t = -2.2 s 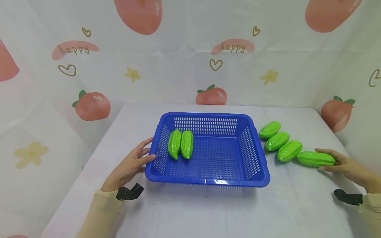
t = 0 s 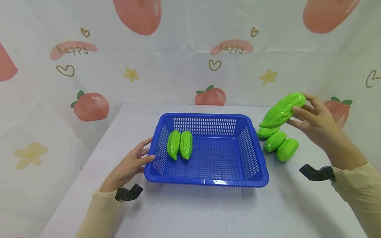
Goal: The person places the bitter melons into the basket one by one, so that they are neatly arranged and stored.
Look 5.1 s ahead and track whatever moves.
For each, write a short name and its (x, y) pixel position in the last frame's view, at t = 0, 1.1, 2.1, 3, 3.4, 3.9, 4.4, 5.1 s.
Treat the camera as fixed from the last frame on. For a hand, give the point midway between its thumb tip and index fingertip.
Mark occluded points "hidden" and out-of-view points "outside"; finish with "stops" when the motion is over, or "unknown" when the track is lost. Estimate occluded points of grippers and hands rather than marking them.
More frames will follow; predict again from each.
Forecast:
green bitter melon: (283, 110) (213, 119) (201, 143) (199, 145) stops
right hand: (296, 102) (216, 106) (200, 132) (197, 134) stops

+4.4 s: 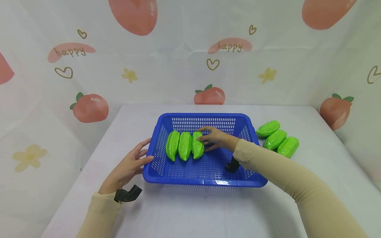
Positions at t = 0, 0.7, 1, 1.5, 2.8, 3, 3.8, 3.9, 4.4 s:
right hand: (196, 135) (195, 135) (196, 135) (195, 135) (195, 136) (195, 136) (196, 135) (197, 134) (198, 125)

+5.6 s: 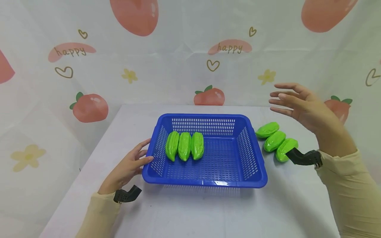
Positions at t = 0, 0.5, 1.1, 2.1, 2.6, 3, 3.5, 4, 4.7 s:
green bitter melon: (287, 149) (287, 149) (287, 149) (287, 150) (287, 149) (289, 149) (293, 134) (290, 113) (243, 110)
right hand: (277, 92) (303, 103) (300, 124) (290, 143) (290, 143) (291, 139) (300, 128) (300, 105) (247, 98)

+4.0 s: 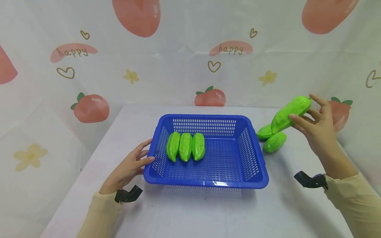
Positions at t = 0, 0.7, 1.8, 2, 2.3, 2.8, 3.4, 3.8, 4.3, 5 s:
green bitter melon: (291, 114) (245, 111) (216, 133) (214, 135) (214, 138) (213, 143) (212, 146) stops
right hand: (301, 106) (248, 99) (215, 123) (214, 125) (213, 128) (211, 134) (209, 137) stops

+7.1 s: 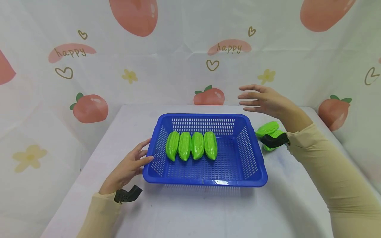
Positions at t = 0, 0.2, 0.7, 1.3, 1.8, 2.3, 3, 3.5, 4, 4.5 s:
green bitter melon: (274, 138) (274, 138) (274, 138) (274, 138) (274, 138) (274, 141) (274, 141) (275, 140) (284, 125) (277, 114)
right hand: (241, 91) (256, 90) (279, 106) (288, 121) (286, 131) (283, 133) (279, 134) (279, 133) (292, 119) (287, 109)

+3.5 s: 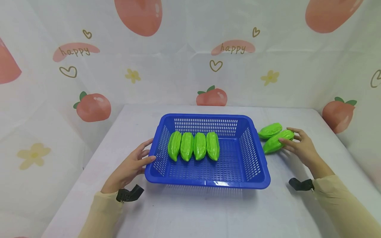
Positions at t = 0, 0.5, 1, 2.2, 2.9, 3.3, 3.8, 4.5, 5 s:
green bitter melon: (278, 141) (288, 127) (281, 116) (233, 135) (227, 141) (226, 143) (225, 145) stops
right hand: (282, 134) (296, 120) (291, 110) (235, 126) (226, 129) (224, 133) (222, 136) (221, 139) (220, 143)

